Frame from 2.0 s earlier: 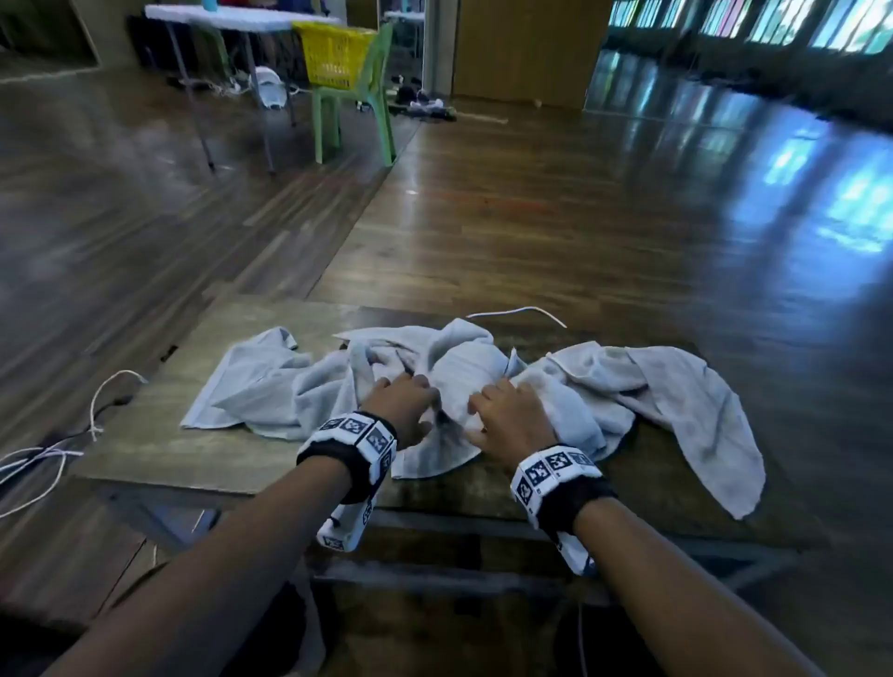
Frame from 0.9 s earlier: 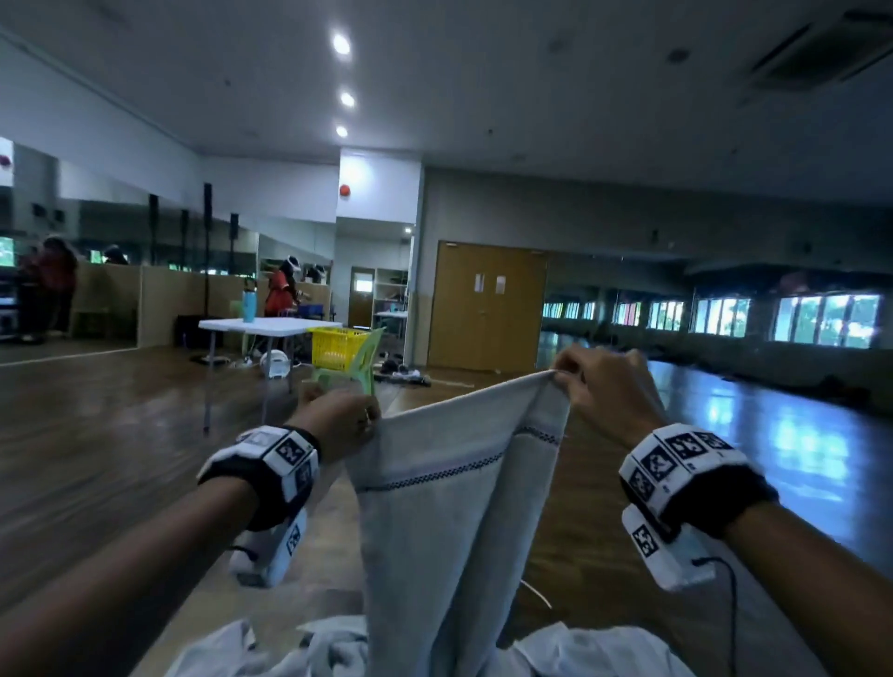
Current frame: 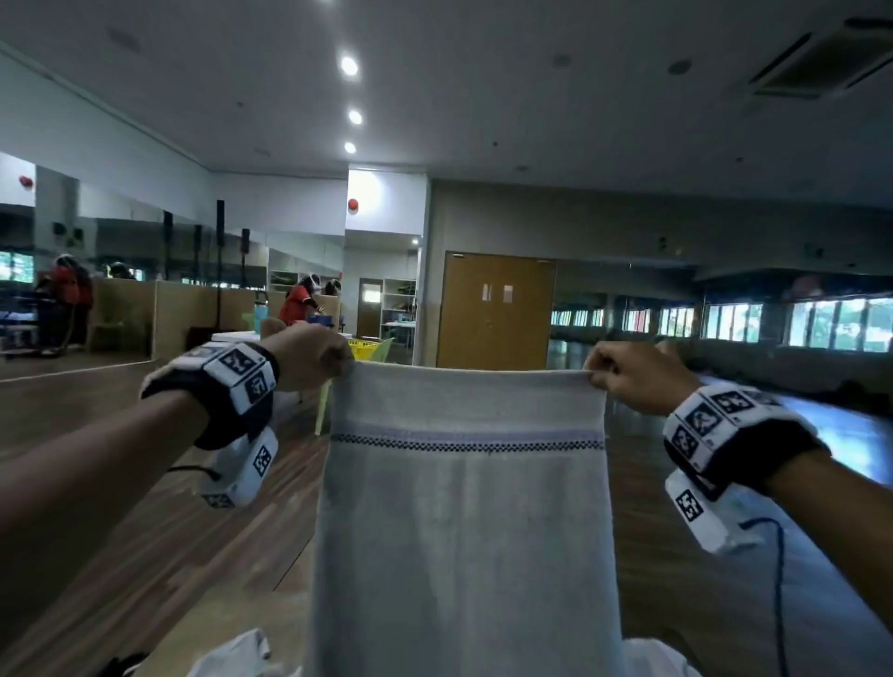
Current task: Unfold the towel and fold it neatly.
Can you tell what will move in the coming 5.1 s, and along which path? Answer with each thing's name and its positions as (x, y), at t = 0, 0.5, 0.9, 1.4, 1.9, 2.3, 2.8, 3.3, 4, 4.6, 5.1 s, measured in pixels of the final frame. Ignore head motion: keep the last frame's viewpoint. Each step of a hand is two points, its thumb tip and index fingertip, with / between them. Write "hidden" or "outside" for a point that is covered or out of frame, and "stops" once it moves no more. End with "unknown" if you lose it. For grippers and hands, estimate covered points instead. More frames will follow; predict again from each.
white towel with checkered stripe: (465, 558) (455, 435) (432, 504) outside outside outside outside outside outside stops
left hand: (338, 359)/(338, 372) (314, 254)/(320, 253) (289, 320)/(291, 318) outside (319, 664)/(325, 670) (331, 653)/(331, 651) (299, 659)/(301, 650) (308, 609)/(305, 608) outside outside outside
right hand: (585, 368)/(583, 372) (604, 268)/(601, 267) (581, 331)/(580, 333) outside outside outside (518, 667)/(508, 654) (548, 639)/(545, 640) outside outside outside

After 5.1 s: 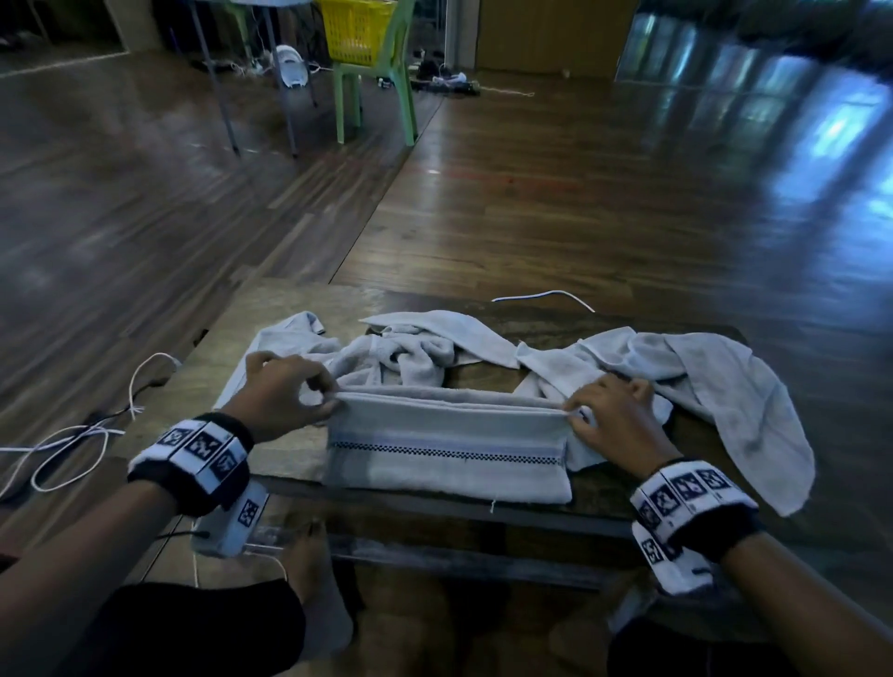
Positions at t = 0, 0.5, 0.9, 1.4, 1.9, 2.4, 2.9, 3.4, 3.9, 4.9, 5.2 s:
white towel with checkered stripe: (449, 447) (458, 383) (447, 429) (451, 438) (448, 437) (442, 438) (428, 451) (445, 431) (466, 438) (468, 432) (473, 444)
left hand: (342, 404)/(330, 400) (326, 333)/(335, 322) (332, 460)/(335, 457) (345, 485)/(342, 478) (421, 484)/(427, 483) (362, 457)/(360, 451) (345, 453)/(333, 466) (397, 430)/(395, 408) (507, 520)/(508, 494) (517, 497)/(510, 485) (456, 411)/(471, 399)
right hand: (568, 412)/(561, 407) (606, 354)/(590, 341) (575, 493)/(564, 480) (567, 509)/(562, 497) (513, 485)/(511, 485) (492, 468)/(490, 464) (359, 371)/(355, 379) (456, 346)/(449, 340) (522, 404)/(528, 416) (520, 400)/(512, 410) (495, 485)/(486, 476)

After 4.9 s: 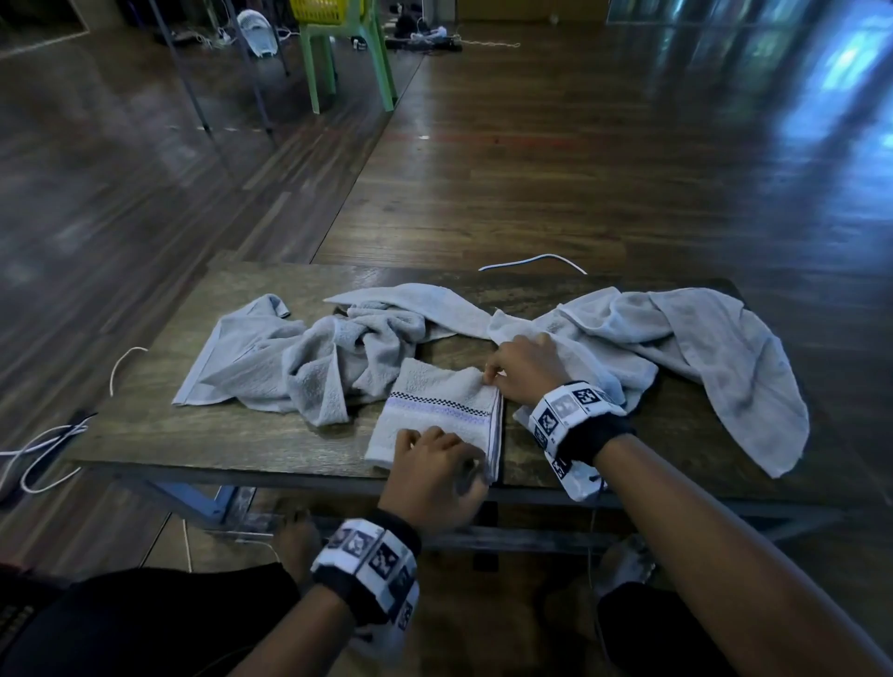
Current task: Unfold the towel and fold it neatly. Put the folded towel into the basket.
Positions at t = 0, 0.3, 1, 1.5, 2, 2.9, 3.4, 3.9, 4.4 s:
white towel with checkered stripe: (437, 412) (442, 424) (468, 462) (468, 463) (472, 460) (467, 457) (465, 458) (469, 439) (454, 352)
left hand: (485, 478)/(480, 465) (423, 391)/(440, 376) (419, 421)/(413, 421) (419, 404)/(415, 405) (432, 418)/(433, 396) (399, 434)/(387, 422) (420, 435)/(402, 455) (408, 407)/(413, 407) (319, 269)/(334, 271)
right hand: (493, 374)/(485, 385) (463, 466)/(456, 457) (503, 426)/(495, 422) (501, 397)/(495, 393) (499, 398)/(492, 393) (514, 419)/(525, 414) (497, 439)/(513, 453) (521, 421)/(520, 415) (574, 303)/(557, 335)

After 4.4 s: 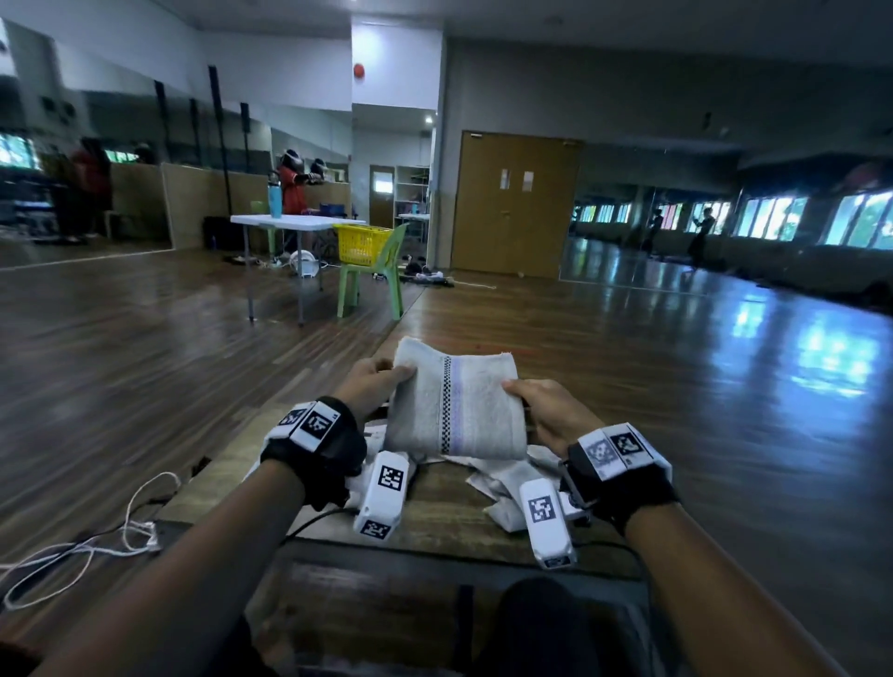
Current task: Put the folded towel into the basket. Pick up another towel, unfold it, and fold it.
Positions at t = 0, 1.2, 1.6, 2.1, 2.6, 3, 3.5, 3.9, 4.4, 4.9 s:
white towel with checkered stripe: (456, 403) outside outside outside outside outside hidden hidden hidden hidden
white towel with checkered stripe: (379, 462) (379, 462) (379, 462) (379, 462) (379, 462) (379, 462) (379, 462) (379, 462) (405, 459) (406, 470)
left hand: (414, 365)/(414, 370) outside outside outside outside outside (289, 399)/(279, 394) (385, 426)/(376, 422) (405, 428)/(405, 434) (415, 438)/(419, 441)
right hand: (500, 384)/(495, 397) outside outside outside outside (95, 463)/(111, 457) (356, 395)/(366, 397) (453, 425)/(458, 431) (451, 446)/(451, 443) (446, 447)/(445, 448)

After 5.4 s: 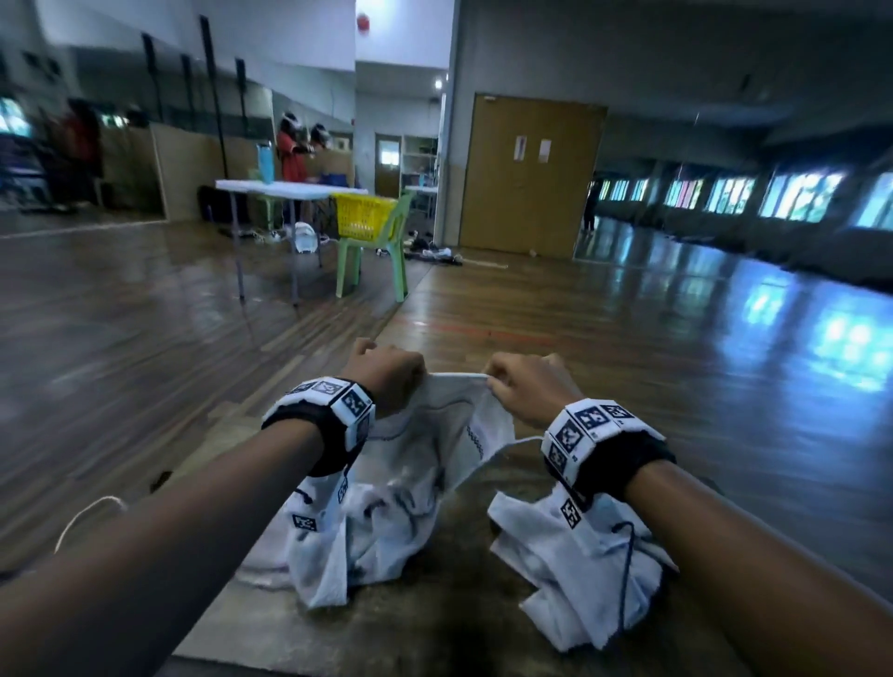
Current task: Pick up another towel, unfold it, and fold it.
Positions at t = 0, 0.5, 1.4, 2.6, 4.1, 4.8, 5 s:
white towel with checkered stripe: (416, 475) (405, 373) (676, 295) (516, 303) (440, 618) stops
left hand: (413, 377)/(421, 374) (387, 95)/(414, 96) outside (251, 10)/(274, 28) (348, 490)/(353, 489) (356, 496)/(355, 494) (354, 488)/(359, 485)
right hand: (488, 374)/(486, 379) (622, 76)/(608, 98) outside (808, 95)/(814, 79) (520, 492)/(521, 498) (510, 499)/(511, 504) (515, 497)/(509, 493)

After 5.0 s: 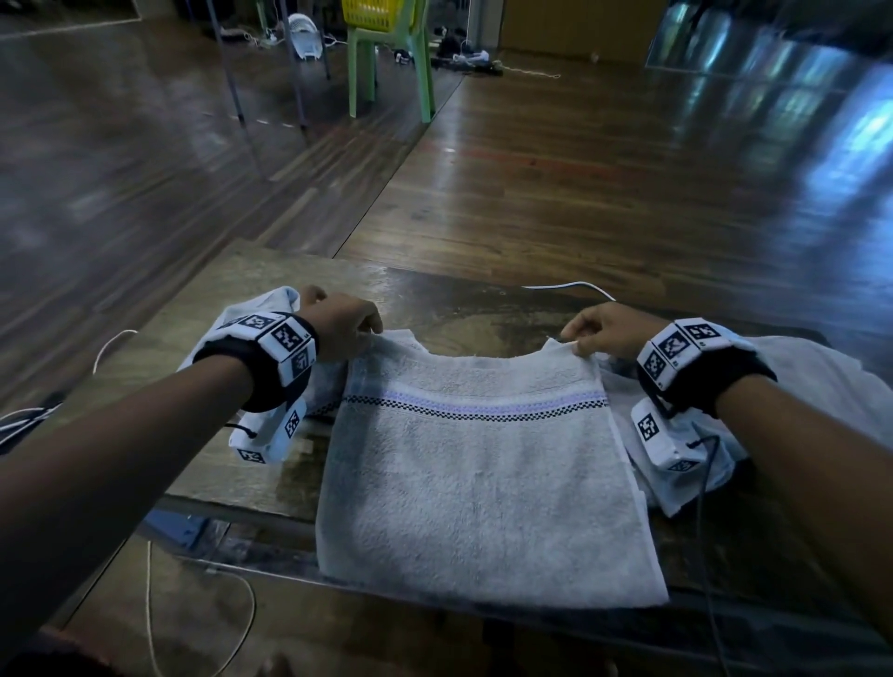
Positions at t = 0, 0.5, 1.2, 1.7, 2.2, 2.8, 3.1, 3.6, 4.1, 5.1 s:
white towel with checkered stripe: (484, 477) (487, 475) (570, 648) (550, 375) (470, 527) (471, 465) (470, 465) (476, 492) (484, 338) (462, 457)
left hand: (373, 329)/(379, 326) (353, 337)/(362, 335) (209, 387)/(243, 374) (125, 156)/(147, 148) (285, 528)/(290, 526) (351, 376)/(362, 369) (356, 383)/(360, 377) (316, 437)/(297, 432) (289, 292)/(285, 278) (394, 494)/(395, 493)
right hand: (575, 346)/(566, 340) (629, 349)/(625, 346) outside outside (664, 564)/(658, 556) (596, 402)/(588, 402) (610, 402)/(594, 398) (654, 465)/(643, 453) (699, 350)/(697, 335) (557, 519)/(554, 516)

